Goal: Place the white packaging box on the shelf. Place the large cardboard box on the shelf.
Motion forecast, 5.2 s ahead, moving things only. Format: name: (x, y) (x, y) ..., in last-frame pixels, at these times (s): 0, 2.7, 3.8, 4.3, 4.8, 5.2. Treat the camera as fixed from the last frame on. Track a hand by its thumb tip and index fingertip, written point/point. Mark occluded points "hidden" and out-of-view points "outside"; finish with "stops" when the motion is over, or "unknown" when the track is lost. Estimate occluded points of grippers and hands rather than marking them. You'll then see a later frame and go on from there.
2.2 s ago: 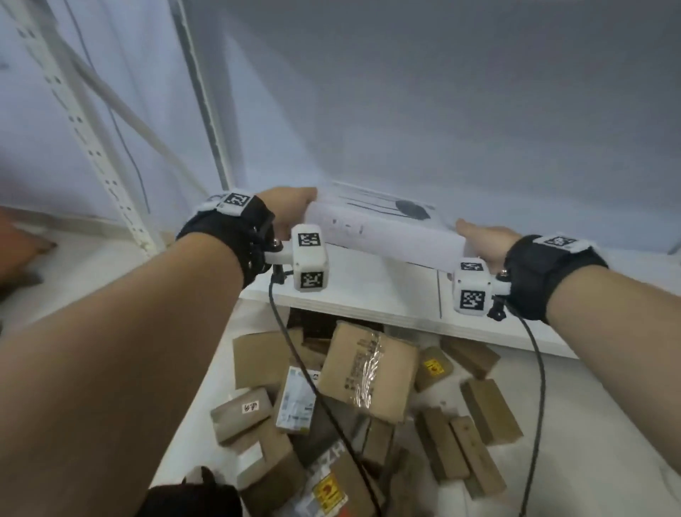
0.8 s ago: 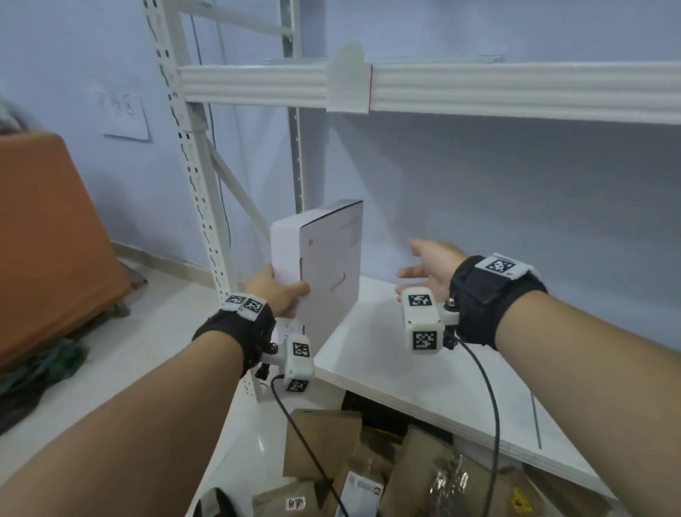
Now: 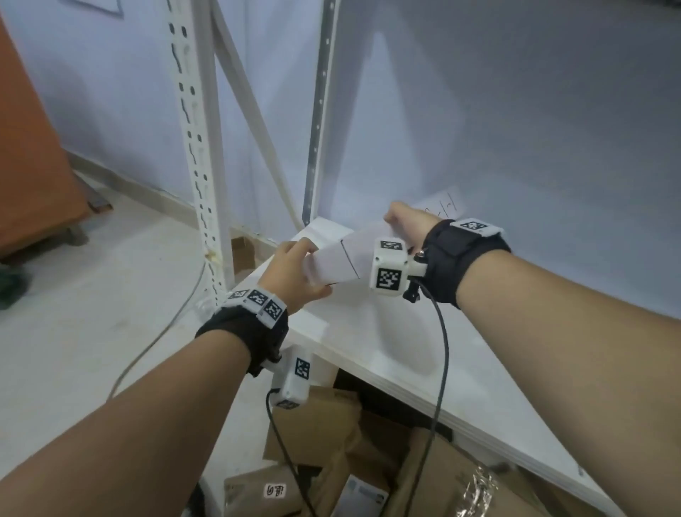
white router box: (367, 247) (349, 247) (327, 247) stops
large taped cardboard box: (458, 480) (458, 480) (458, 480) outside outside (597, 440)
left hand: (331, 292)/(319, 257) (341, 273)/(335, 277) (427, 435)/(423, 453) (443, 446)/(423, 464) (541, 456)/(472, 476) (620, 304)/(580, 353)
right hand: (382, 218)/(389, 232) (383, 285)/(380, 290) (558, 498)/(550, 496) (535, 506)/outside outside outside

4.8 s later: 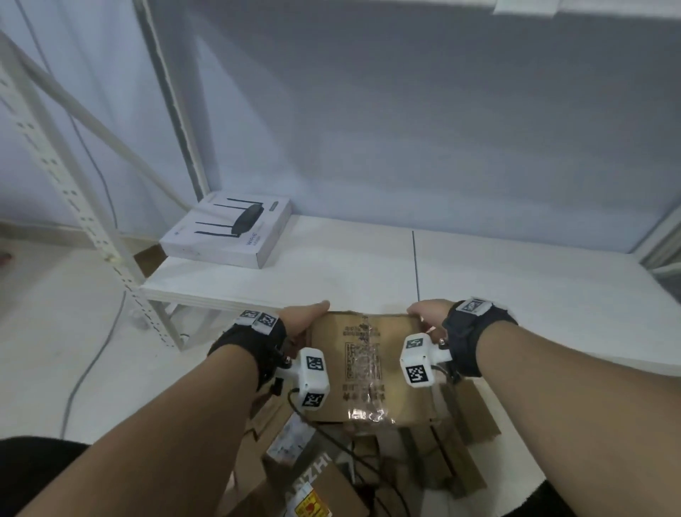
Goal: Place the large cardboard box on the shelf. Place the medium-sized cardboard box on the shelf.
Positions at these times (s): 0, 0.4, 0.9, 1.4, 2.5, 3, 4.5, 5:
large taped cardboard box: (364, 368) (361, 276) (341, 244) (317, 236) (297, 206) (296, 253) stops
medium cardboard box with orange patch: (314, 492) (314, 492) (314, 492) (314, 492) (314, 492) (314, 492) (307, 506) (336, 421)
left hand: (340, 299)/(323, 334) (313, 192)/(296, 223) (288, 167)/(287, 204) (281, 227)/(272, 236) (266, 213)/(256, 224) (278, 338)/(272, 347) (326, 450)/(323, 463) (329, 394)/(320, 403)
right hand: (411, 312)/(416, 327) (412, 239)/(414, 250) (376, 188)/(381, 205) (350, 237)/(358, 242) (326, 216)/(333, 220) (339, 332)/(338, 338) (373, 487)/(374, 505) (366, 412)/(368, 431)

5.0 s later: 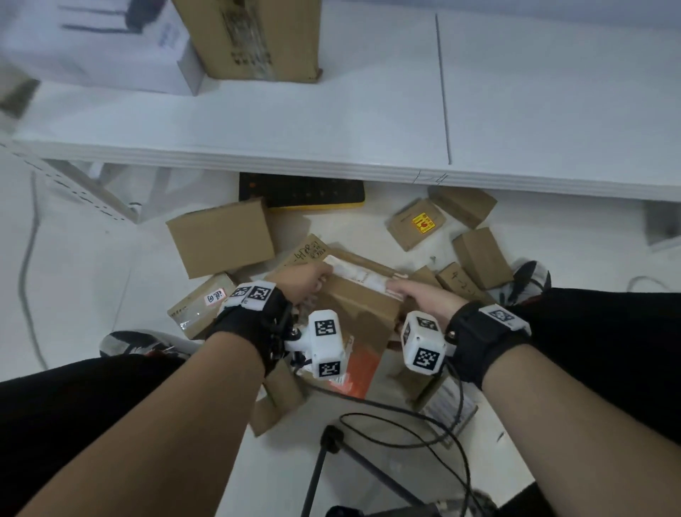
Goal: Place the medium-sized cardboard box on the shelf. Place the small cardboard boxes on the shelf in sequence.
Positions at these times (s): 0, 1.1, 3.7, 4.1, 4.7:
medium cardboard box with orange patch: (353, 320) (361, 110) outside (363, 23) (363, 23)
left hand: (331, 266)/(321, 279) (331, 35)/(322, 55) (348, 30)/(358, 21) (310, 199)/(314, 203) (248, 346)/(246, 348)
right hand: (380, 283)/(381, 300) (396, 48)/(419, 39) unknown

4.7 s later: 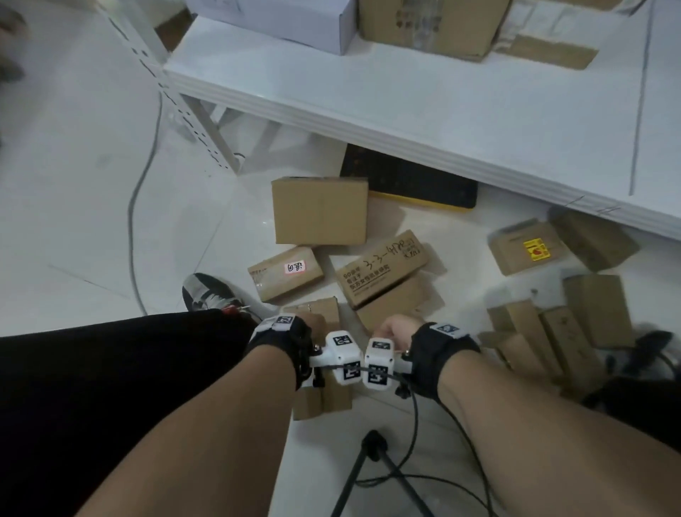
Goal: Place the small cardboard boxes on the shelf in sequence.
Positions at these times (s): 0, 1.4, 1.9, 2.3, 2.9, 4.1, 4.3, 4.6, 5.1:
small taped cardboard box with white label: (319, 362) (396, 335) (430, 263) (407, 245) (383, 234) (680, 212) outside outside outside
plain cardboard box with handwritten edge: (320, 211) (320, 211) (320, 211) (339, 170) (329, 167) hidden hidden hidden hidden
left hand: (318, 329)/(314, 329) (340, 286)/(342, 294) (332, 171)/(289, 169) (288, 168)/(291, 215) (293, 178)/(296, 200) outside/(360, 8) outside outside outside
right hand: (380, 333)/(379, 334) (398, 312)/(413, 309) (438, 239)/(435, 245) (427, 221)/(420, 230) (397, 205)/(394, 224) outside outside outside outside

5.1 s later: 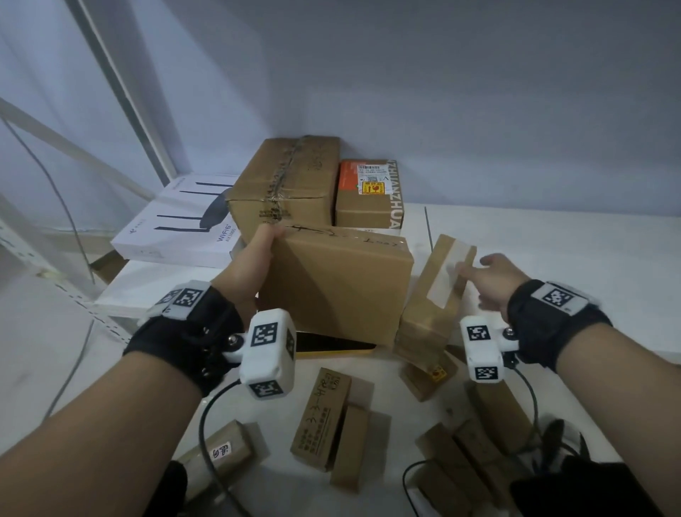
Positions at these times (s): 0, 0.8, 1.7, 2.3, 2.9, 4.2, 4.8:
small taped cardboard box with white label: (434, 302) (444, 303) (452, 233) (391, 173) (443, 172) (475, 211) (476, 217)
plain cardboard box with handwritten edge: (334, 282) (473, 185) (529, 219) (426, 205) hidden (424, 206) (424, 206)
left hand: (290, 224)/(289, 245) (409, 174)/(400, 207) (473, 239)/(413, 236) (405, 178)/(363, 177) (448, 168)/(434, 186) (400, 235)/(404, 241) (369, 267)/(373, 278)
right hand: (454, 262)/(473, 263) (536, 172)/(564, 158) (555, 220)/(606, 211) (421, 227)/(442, 210) (468, 188)/(470, 205) (492, 219)/(490, 226) (447, 264)/(443, 265)

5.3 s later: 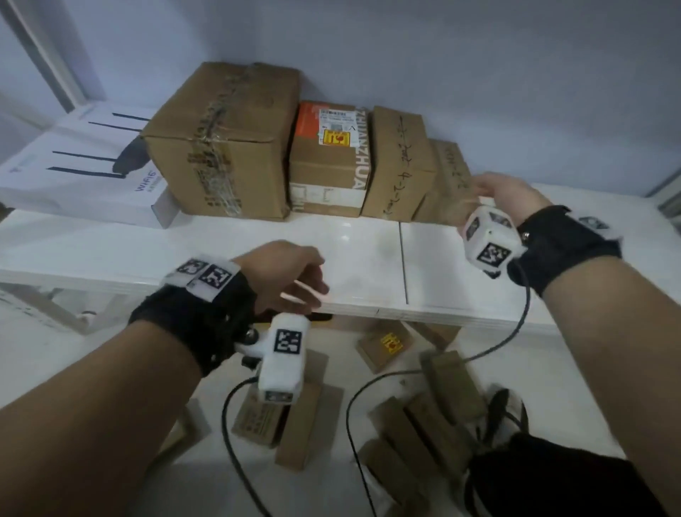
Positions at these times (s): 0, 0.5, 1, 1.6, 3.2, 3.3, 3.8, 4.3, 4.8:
small taped cardboard box with white label: (449, 183) (452, 181) (452, 174) (444, 171) (438, 199) stops
small brown cardboard box: (388, 469) (388, 469) (388, 469) (388, 469) (388, 469) (388, 469) (350, 433) (331, 430) (331, 430)
left hand: (321, 262)/(322, 280) (418, 187)/(411, 180) (412, 177)/(407, 160) (411, 179)/(409, 164) (313, 414)/(311, 422) (321, 421)/(317, 427) (340, 427)/(330, 419) (291, 414)/(281, 412) (278, 423)/(252, 397)
right hand: (472, 174)/(465, 185) (467, 200)/(466, 208) (472, 179)/(473, 193) (459, 191)/(465, 178) (448, 449)/(450, 450) unknown

